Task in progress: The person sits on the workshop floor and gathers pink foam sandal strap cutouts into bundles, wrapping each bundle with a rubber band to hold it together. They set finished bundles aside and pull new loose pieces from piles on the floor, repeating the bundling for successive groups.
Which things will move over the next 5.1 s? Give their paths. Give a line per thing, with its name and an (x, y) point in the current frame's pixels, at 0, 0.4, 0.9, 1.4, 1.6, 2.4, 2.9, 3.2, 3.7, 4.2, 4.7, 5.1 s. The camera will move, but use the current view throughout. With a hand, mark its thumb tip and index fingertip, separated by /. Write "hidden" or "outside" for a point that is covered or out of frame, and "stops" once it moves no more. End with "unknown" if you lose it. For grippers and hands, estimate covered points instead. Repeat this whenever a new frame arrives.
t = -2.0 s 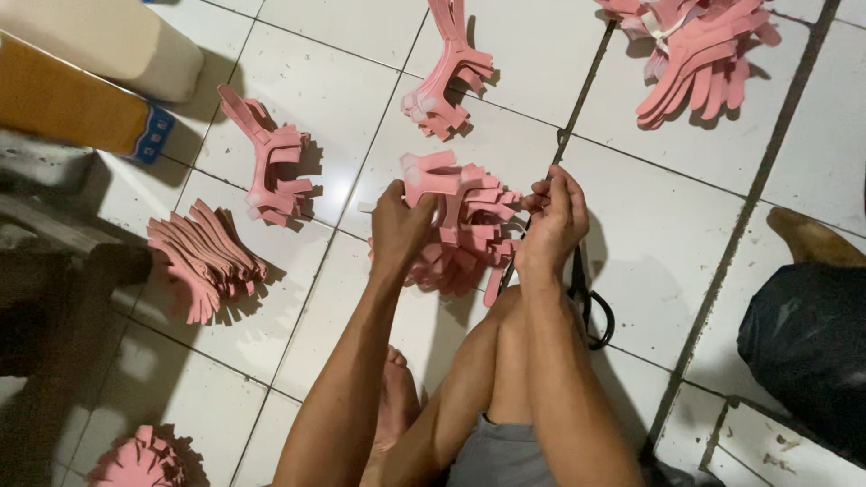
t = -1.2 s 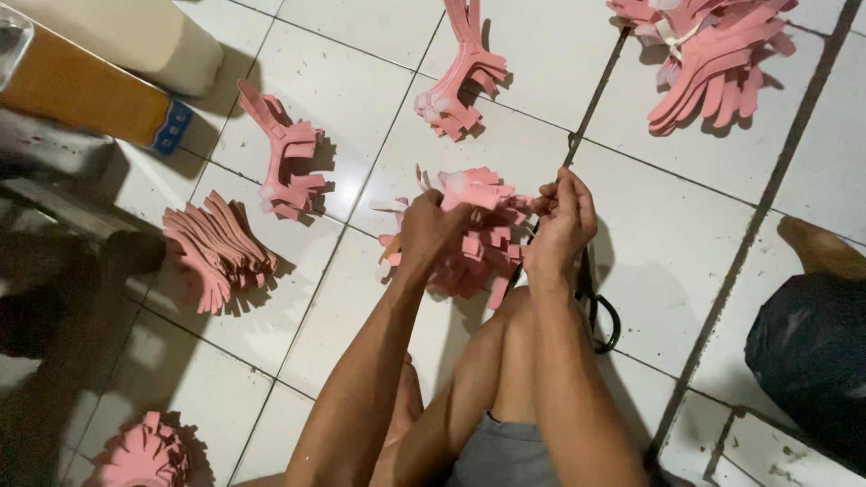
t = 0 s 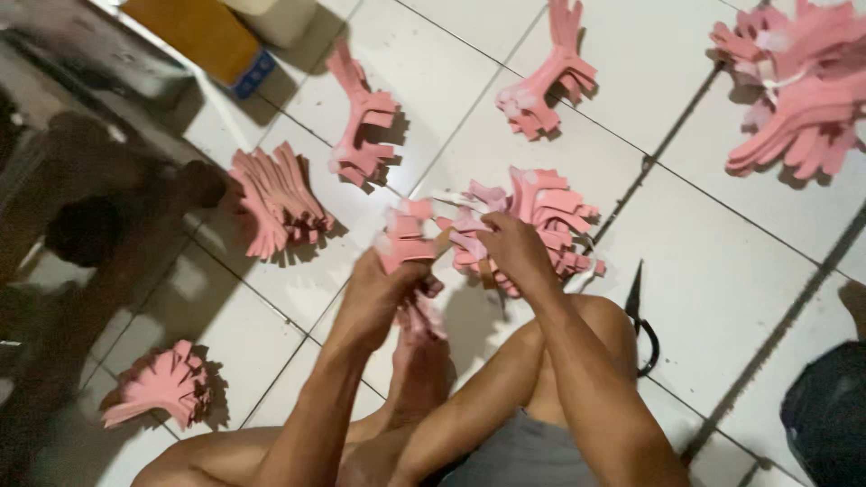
bundle of pink foam strap cutouts: (413, 268) (431, 314) (441, 359) (449, 358) (446, 357) (433, 249) (411, 264) (410, 273) (395, 283) (374, 278) (493, 224) (514, 221)
left hand: (420, 264)/(426, 263) (433, 301)/(450, 313) (453, 329)/(460, 320) (468, 330)/(475, 328) (458, 323)/(463, 312) (453, 220)/(461, 225) (422, 228)/(429, 224) (417, 241)/(424, 236) (417, 243)/(416, 226) (388, 224)/(398, 250) (493, 206)/(488, 203) (523, 202)/(502, 209)
right hand: (480, 237)/(482, 225) (464, 276)/(453, 231) (453, 306)/(429, 282) (445, 313)/(424, 291) (448, 319)/(424, 288) (489, 247)/(492, 249) (469, 240)/(472, 222) (435, 279)/(432, 254) (450, 259)/(448, 245) (412, 304)/(411, 265) (619, 196)/(614, 186) (613, 198)/(608, 190)

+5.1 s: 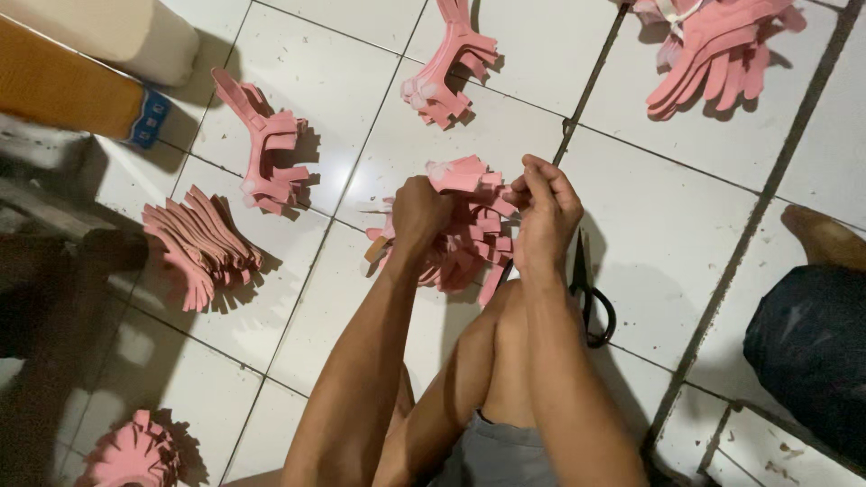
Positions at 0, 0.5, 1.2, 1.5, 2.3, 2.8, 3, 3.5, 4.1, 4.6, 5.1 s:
bundle of pink foam strap cutouts: (449, 210) (427, 216) (407, 237) (402, 236) (422, 238) (463, 215) (444, 228) (424, 234) (417, 257) (361, 286) (419, 301)
left hand: (453, 190)/(436, 199) (428, 183)/(428, 198) (409, 227)/(415, 203) (406, 216)/(410, 202) (425, 211)/(434, 219) (456, 220)/(455, 203) (441, 215)/(447, 214) (422, 222)/(430, 216) (421, 234)/(427, 236) (376, 254)/(381, 255) (421, 296)/(422, 271)
right hand: (533, 168)/(528, 161) (490, 186)/(493, 176) (441, 192)/(436, 196) (467, 179)/(459, 191) (470, 216)/(478, 205) (495, 203)/(493, 194) (503, 193)/(506, 179) (501, 203)/(503, 195) (473, 235)/(491, 212) (479, 253)/(486, 229) (457, 264)/(444, 251)

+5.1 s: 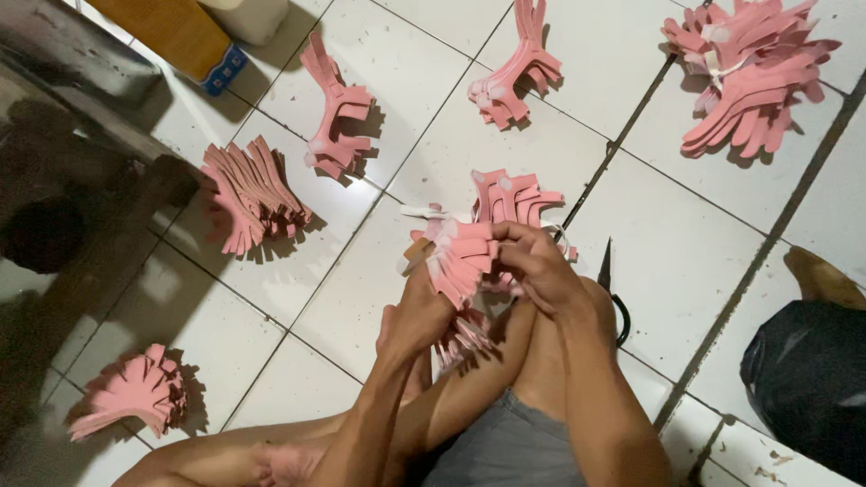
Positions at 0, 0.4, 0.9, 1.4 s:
bundle of pink foam strap cutouts: (457, 281) (407, 337) (416, 345) (426, 343)
left hand: (463, 276)/(466, 254) (423, 318)/(434, 301) (419, 313)/(433, 306) (435, 314)/(450, 297)
right hand: (498, 253)/(485, 242) (441, 335)/(443, 231) (434, 298)/(428, 255) (440, 306)/(424, 264)

